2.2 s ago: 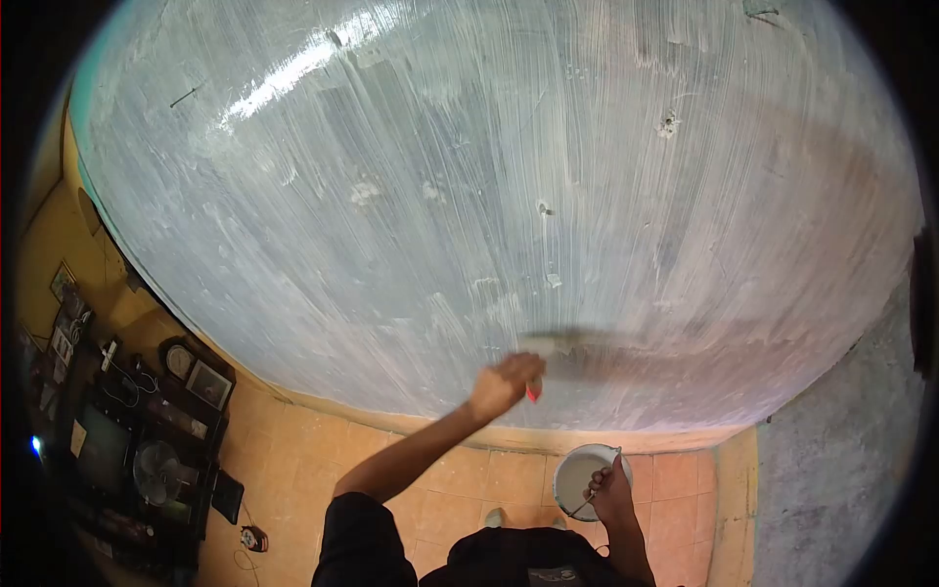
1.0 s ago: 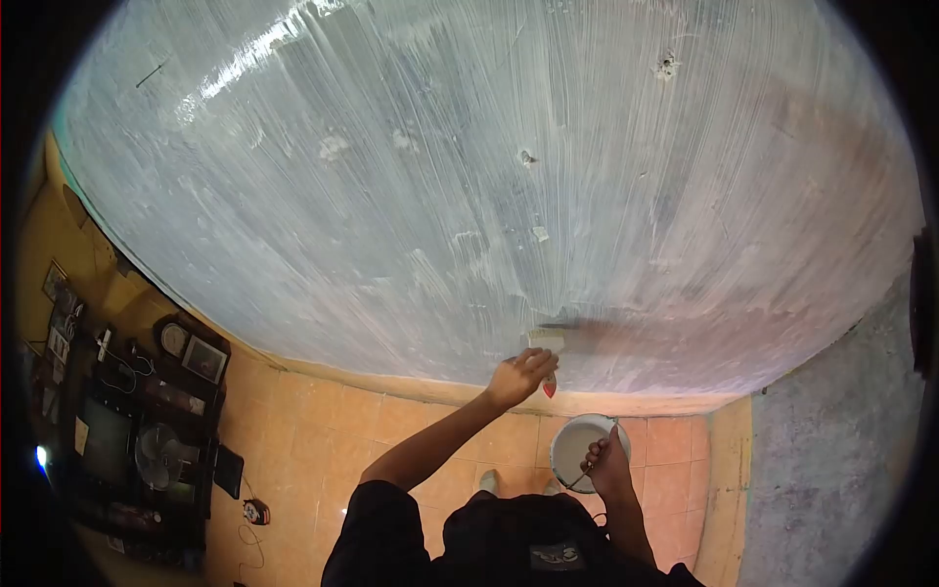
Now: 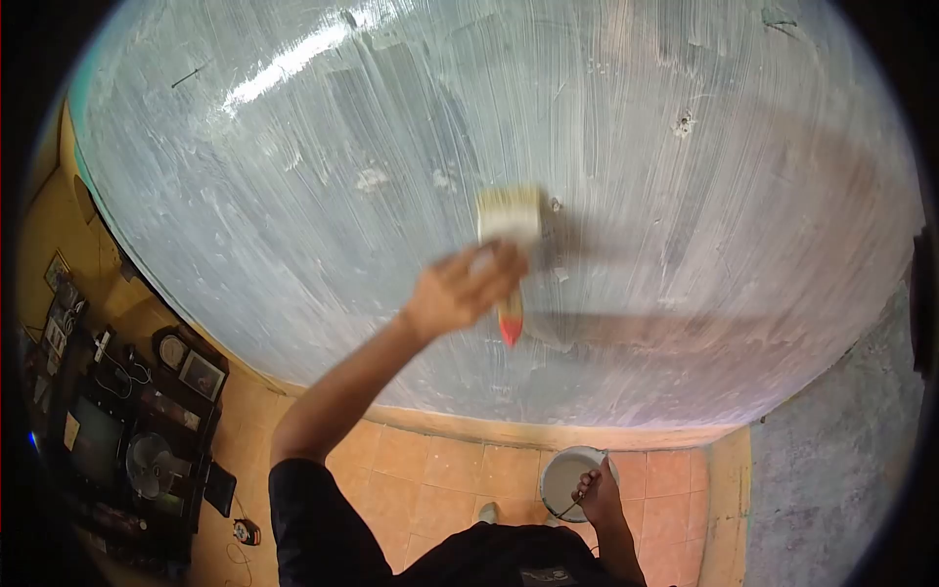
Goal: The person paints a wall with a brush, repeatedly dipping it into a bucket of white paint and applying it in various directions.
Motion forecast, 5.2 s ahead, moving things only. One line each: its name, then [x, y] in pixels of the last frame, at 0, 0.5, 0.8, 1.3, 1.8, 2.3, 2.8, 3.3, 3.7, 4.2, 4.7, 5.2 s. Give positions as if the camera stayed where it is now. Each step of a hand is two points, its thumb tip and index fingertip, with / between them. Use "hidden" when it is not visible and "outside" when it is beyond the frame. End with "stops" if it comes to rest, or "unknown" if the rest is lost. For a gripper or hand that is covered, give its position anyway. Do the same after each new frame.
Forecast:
paintbrush with red-tipped wooden handle: [509, 258] [554, 302] [591, 73] [693, 68] outside [686, 188] [746, 12] [731, 213] [672, 174] [514, 59] [485, 271] [492, 257]
small paint bucket with wire handle: [578, 484] [584, 488] [592, 485] [606, 482] [618, 483] [625, 486] [632, 487] [633, 489] [632, 490] [601, 478] [570, 480] [551, 470]
left hand: [500, 273]/[524, 264] [546, 320]/[558, 306] [578, 82]/[596, 74] [681, 81]/[702, 67] outside [669, 202]/[703, 196] [739, 19]/[725, 4] [715, 222]/[742, 216] [656, 183]/[668, 170] [524, 75]/[538, 48] [476, 291]/[491, 272] [489, 269]/[501, 262]
right hand: [608, 457]/[594, 476] [609, 461]/[595, 478] [617, 459]/[603, 476] [628, 453]/[614, 471] [638, 455]/[626, 472] [646, 459]/[634, 476] [651, 460]/[639, 476] [653, 462]/[641, 478] [649, 460]/[638, 477] [626, 452]/[613, 470] [592, 452]/[580, 469] [579, 447]/[566, 464]

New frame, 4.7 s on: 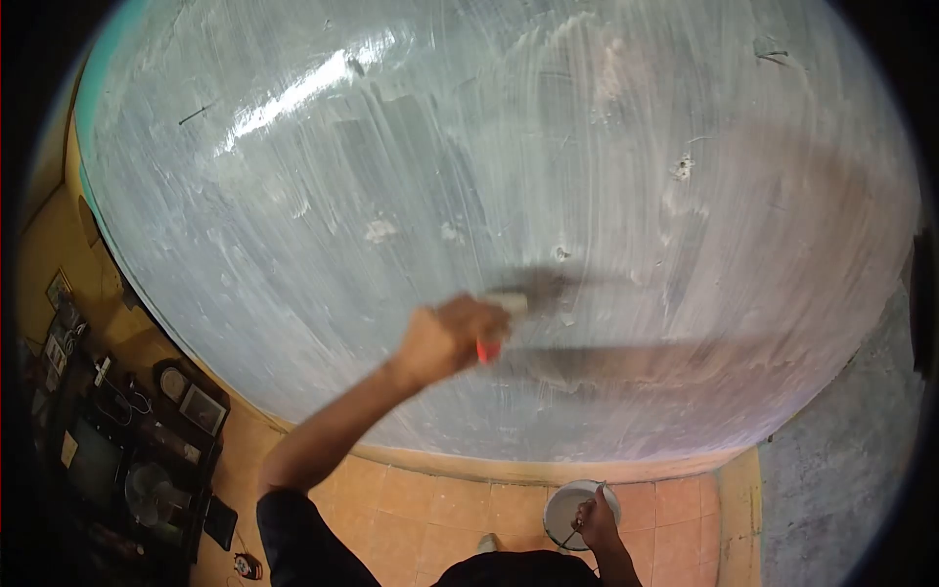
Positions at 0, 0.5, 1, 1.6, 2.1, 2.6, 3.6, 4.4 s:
paintbrush with red-tipped wooden handle: [496, 323] [502, 309] [534, 390] [551, 411] [521, 389] [539, 448] [540, 479] [544, 490]
small paint bucket with wire handle: [581, 515] [562, 507] [578, 510] [588, 511] [588, 511] [579, 511] [567, 494] [564, 498]
left hand: [487, 341]/[503, 324] [500, 320]/[512, 314] [531, 402]/[540, 389] [548, 427]/[561, 419] [526, 399]/[533, 388] [533, 464]/[547, 452] [545, 473]/[540, 475] [552, 484]/[544, 487]

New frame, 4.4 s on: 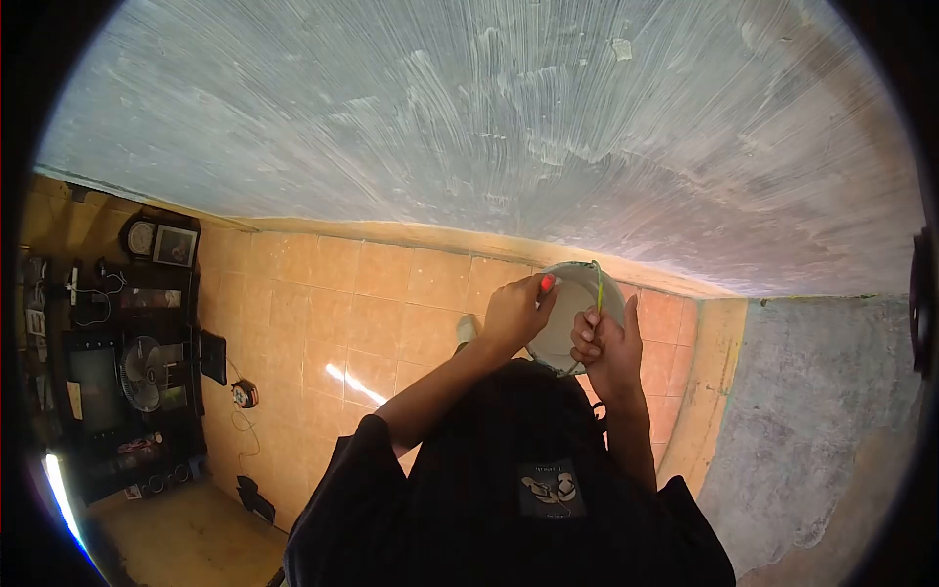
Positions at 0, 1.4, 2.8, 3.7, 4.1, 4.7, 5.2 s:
paintbrush with red-tipped wooden handle: [544, 295] [540, 282] hidden outside hidden [441, 84] hidden
small paint bucket with wire handle: [575, 318] [558, 297] [487, 290] [544, 307] [539, 318] [572, 325] [553, 327]
left hand: [556, 289]/[545, 289] [531, 303]/[548, 284] unknown
right hand: [638, 294]/[596, 324] [621, 285]/[584, 310] [549, 258]/[510, 277] [587, 271]/[556, 290] [589, 288]/[559, 307] [587, 298]/[583, 310] [577, 303]/[573, 316]

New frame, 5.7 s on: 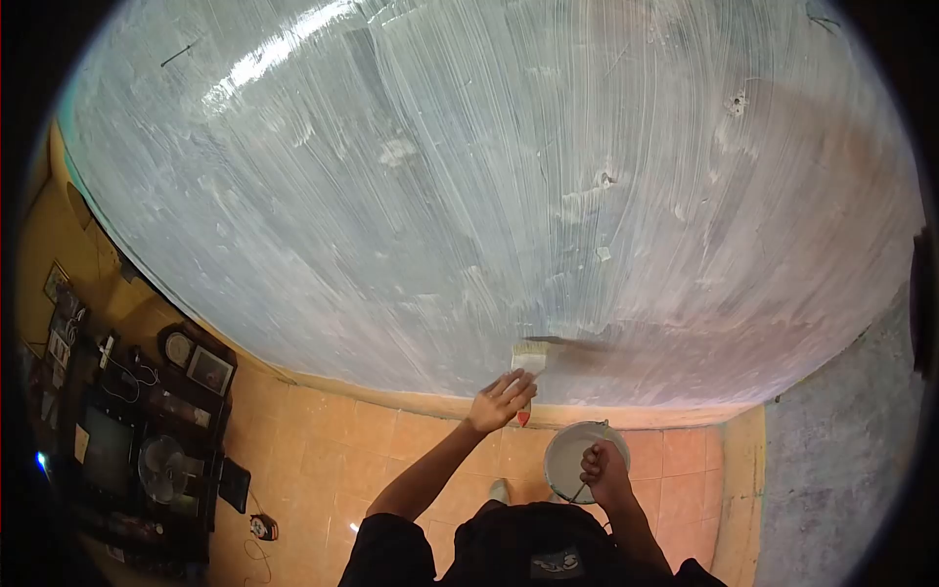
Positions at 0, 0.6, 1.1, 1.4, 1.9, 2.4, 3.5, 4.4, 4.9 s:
paintbrush with red-tipped wooden handle: [527, 379] [505, 239] [564, 367] [566, 366] outside [510, 319] [482, 293] [457, 322] [490, 370]
small paint bucket with wire handle: [587, 462] [601, 466] [616, 472] [629, 478] [622, 476] [593, 470] [560, 466] [555, 469] [548, 468]
left hand: [522, 395]/[534, 383] [520, 259]/[522, 243] [562, 389]/[573, 377] [564, 384]/[572, 372] outside [506, 350]/[521, 332] [473, 317]/[493, 310] [461, 340]/[463, 328] [487, 393]/[498, 384]
right hand: [598, 441]/[598, 450] [615, 447]/[615, 456] [631, 457]/[630, 466] [643, 460]/[642, 469] [638, 453]/[637, 462] [608, 446]/[607, 454] [575, 443]/[575, 453] [570, 450]/[570, 461] [563, 449]/[566, 460]

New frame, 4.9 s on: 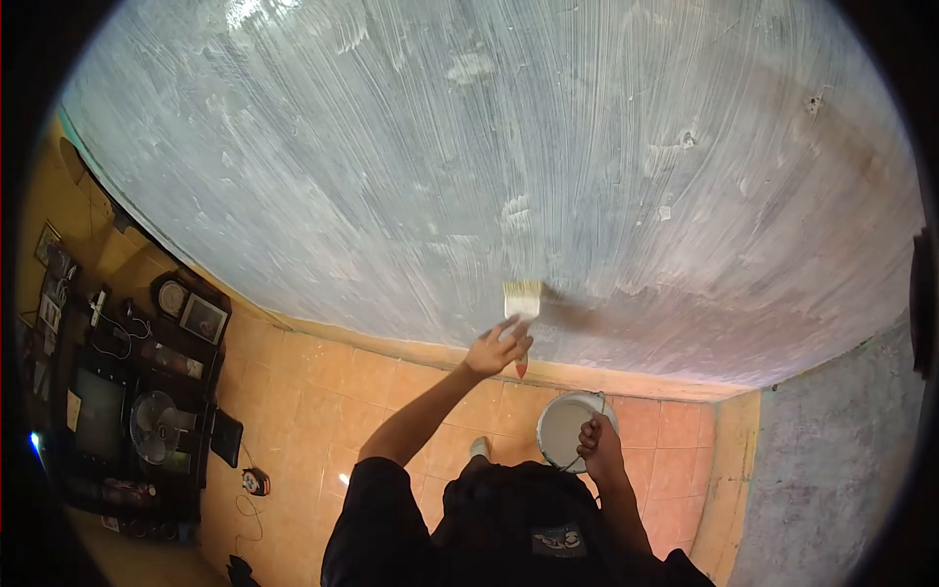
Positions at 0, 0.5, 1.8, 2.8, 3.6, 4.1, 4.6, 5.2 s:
paintbrush with red-tipped wooden handle: [522, 323] [504, 254] [522, 362] [514, 350] [495, 336] [479, 335] [488, 357] [464, 281]
small paint bucket with wire handle: [578, 431] [584, 431] [573, 412] hidden [508, 366] [492, 356] [534, 367] [537, 364]
left hand: [517, 348]/[530, 338] [504, 273]/[514, 259] [531, 365]/[531, 359] [521, 355]/[512, 345] [502, 342]/[495, 334] [477, 346]/[483, 332] [493, 367]/[493, 355] [466, 299]/[468, 288]
right hand: [594, 412]/[596, 424] [597, 409]/[598, 421] [598, 387]/[588, 402] unknown

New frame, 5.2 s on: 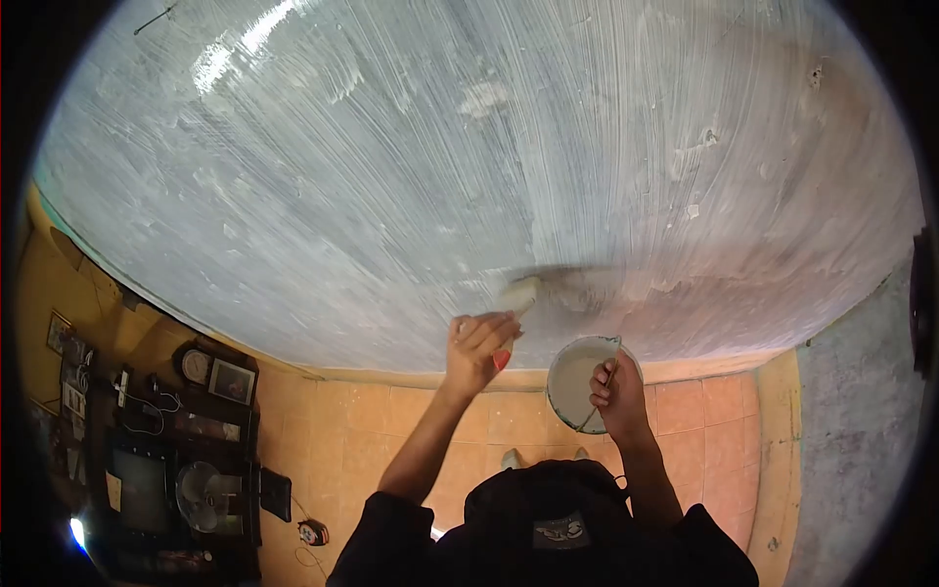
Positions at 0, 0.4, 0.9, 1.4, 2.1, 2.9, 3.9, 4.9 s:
paintbrush with red-tipped wooden handle: [509, 318] [463, 202] [498, 244] [533, 347] outside [540, 309] [513, 134] [289, 42]
small paint bucket with wire handle: [594, 384] [582, 402] [587, 400] [588, 403] [574, 420] [581, 425] [596, 424] [574, 425]
left hand: [514, 335]/[516, 325] [481, 215]/[476, 198] [509, 277]/[520, 269] [529, 370]/[541, 360] outside [540, 339]/[550, 327] [515, 172]/[532, 156] [281, 63]/[293, 41]
right hand: [621, 350]/[611, 368] [608, 360]/[595, 379] [619, 361]/[603, 383] [617, 361]/[602, 386] [594, 379]/[581, 403] [601, 384]/[589, 407] [617, 381]/[605, 403] [596, 385]/[588, 406]

